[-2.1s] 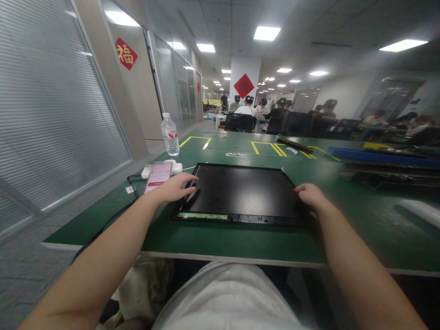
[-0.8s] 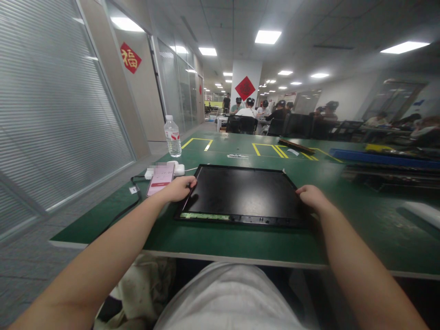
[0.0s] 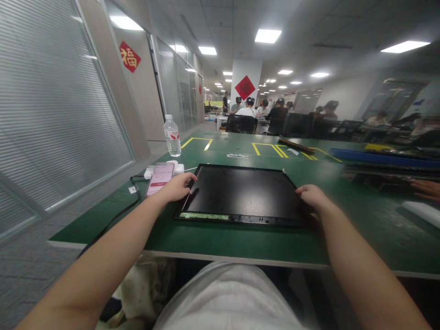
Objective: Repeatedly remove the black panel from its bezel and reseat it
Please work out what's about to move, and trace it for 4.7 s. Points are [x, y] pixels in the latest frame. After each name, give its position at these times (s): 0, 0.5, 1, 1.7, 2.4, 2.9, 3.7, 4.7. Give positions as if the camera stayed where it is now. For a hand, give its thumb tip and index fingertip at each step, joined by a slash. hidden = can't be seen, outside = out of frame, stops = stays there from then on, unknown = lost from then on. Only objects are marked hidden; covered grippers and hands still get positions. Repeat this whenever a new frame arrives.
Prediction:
left hand: [187, 191]/[197, 182] [187, 191]/[197, 183] [189, 189]/[197, 181] [189, 187]/[197, 179] [191, 212]/[204, 189] [193, 209]/[206, 190] [192, 189]/[197, 186] [191, 189]/[198, 185]

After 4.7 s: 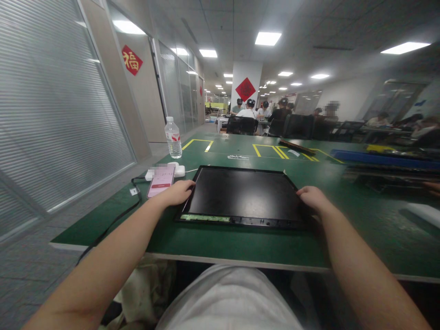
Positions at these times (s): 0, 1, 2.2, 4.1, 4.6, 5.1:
thin black panel: [245, 192] [243, 189] [242, 189] hidden [320, 171] [320, 175]
left hand: [192, 190]/[198, 187] [194, 183]/[195, 172] [199, 186]/[201, 175] [202, 179]/[199, 168] [207, 197]/[205, 181] [206, 202]/[202, 183]

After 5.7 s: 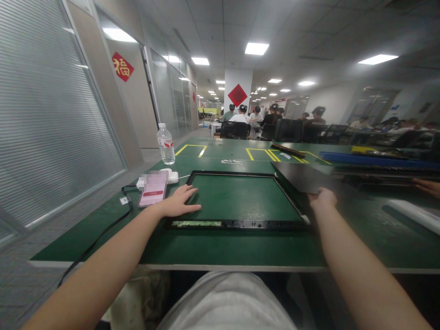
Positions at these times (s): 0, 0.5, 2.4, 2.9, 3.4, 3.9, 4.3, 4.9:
thin black panel: [309, 180] [305, 178] [258, 169] [242, 177] [227, 181] [234, 185] stops
left hand: [200, 207]/[197, 190] [200, 208]/[198, 191] [179, 169]/[187, 172] [182, 176]/[187, 169] unknown
right hand: [317, 189]/[323, 186] [314, 188]/[318, 181] [310, 175]/[309, 171] [295, 179]/[293, 177] [283, 189]/[278, 185] [290, 189]/[288, 183] stops

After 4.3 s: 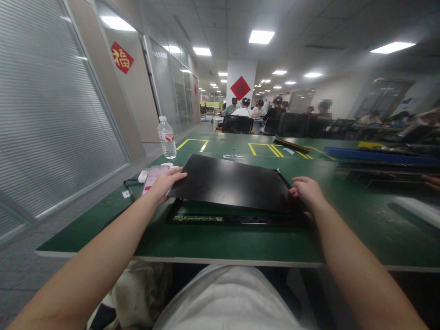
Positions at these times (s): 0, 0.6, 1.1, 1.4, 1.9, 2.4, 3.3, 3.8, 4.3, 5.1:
left hand: [188, 175]/[188, 170] [188, 174]/[191, 166] [191, 175]/[193, 169] [192, 177]/[195, 170] [194, 179]/[195, 173] [195, 180]/[196, 174] [195, 180]/[195, 174] [194, 184]/[195, 175] stops
right hand: [293, 187]/[291, 181] [293, 187]/[291, 181] [295, 188]/[292, 181] [296, 188]/[292, 182] [297, 189]/[292, 182] [297, 189]/[291, 183] [296, 190]/[291, 185] [292, 189]/[288, 184] [293, 190]/[291, 191] [296, 198]/[288, 193]

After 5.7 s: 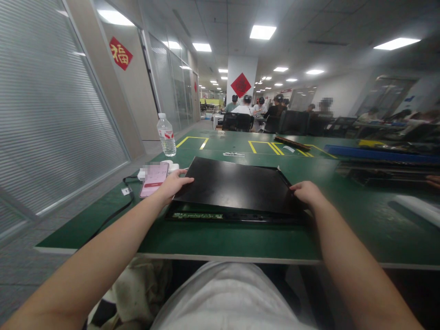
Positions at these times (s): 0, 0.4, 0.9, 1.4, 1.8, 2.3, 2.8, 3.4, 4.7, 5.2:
left hand: [196, 180]/[191, 173] [195, 180]/[194, 171] [195, 181]/[196, 174] [193, 182]/[191, 174] [194, 182]/[192, 173] [195, 181]/[195, 172] [196, 183]/[193, 175] [195, 188]/[193, 186] [195, 204]/[200, 186] [189, 210]/[202, 189]

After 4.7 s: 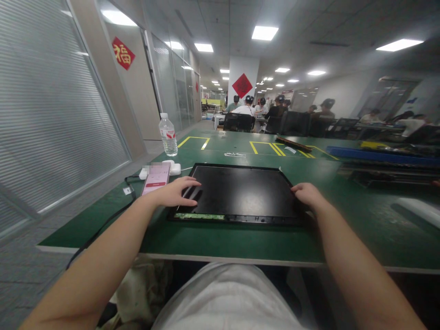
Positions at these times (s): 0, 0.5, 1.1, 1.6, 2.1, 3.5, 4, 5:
left hand: [196, 204]/[201, 186] [190, 210]/[204, 190] [189, 209]/[204, 192] [186, 189]/[195, 182] [182, 190]/[196, 181] [185, 187]/[192, 181] [188, 182]/[193, 172] [195, 184]/[196, 174]

